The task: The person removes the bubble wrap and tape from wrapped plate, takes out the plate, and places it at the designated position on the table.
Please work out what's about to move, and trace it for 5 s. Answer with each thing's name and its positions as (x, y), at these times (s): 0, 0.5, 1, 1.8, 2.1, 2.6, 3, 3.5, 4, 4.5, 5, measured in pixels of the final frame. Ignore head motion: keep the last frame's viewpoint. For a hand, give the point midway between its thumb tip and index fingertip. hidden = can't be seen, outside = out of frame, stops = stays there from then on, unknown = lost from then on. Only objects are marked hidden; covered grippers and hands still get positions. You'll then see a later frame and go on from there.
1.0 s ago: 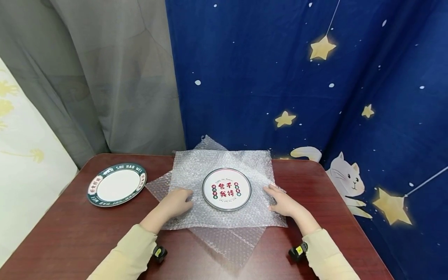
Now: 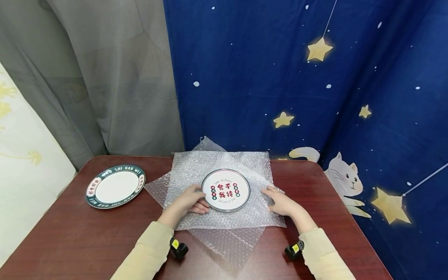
white plate with red Chinese characters: (226, 190) (226, 190) (226, 189) (220, 186) (218, 185) (213, 184) (209, 182) (203, 179) (195, 177) (186, 174) (174, 171)
left hand: (201, 192) (201, 192) (200, 192) (195, 190) (193, 189) (187, 188) (182, 187) (176, 186) (167, 184) (159, 183) (147, 181)

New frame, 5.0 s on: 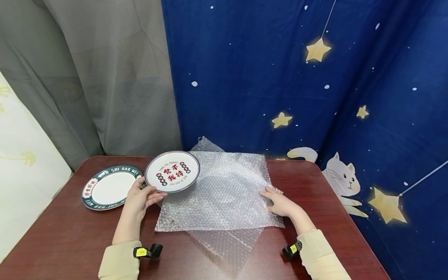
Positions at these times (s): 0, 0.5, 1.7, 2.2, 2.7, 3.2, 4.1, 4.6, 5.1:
white plate with red Chinese characters: (172, 172) (162, 170) (141, 170) (132, 170) (124, 171) (118, 173) (110, 179) (109, 182) (110, 184)
left hand: (144, 181) (134, 181) (115, 182) (107, 185) (97, 188) (89, 192) (84, 199) (84, 202) (85, 203)

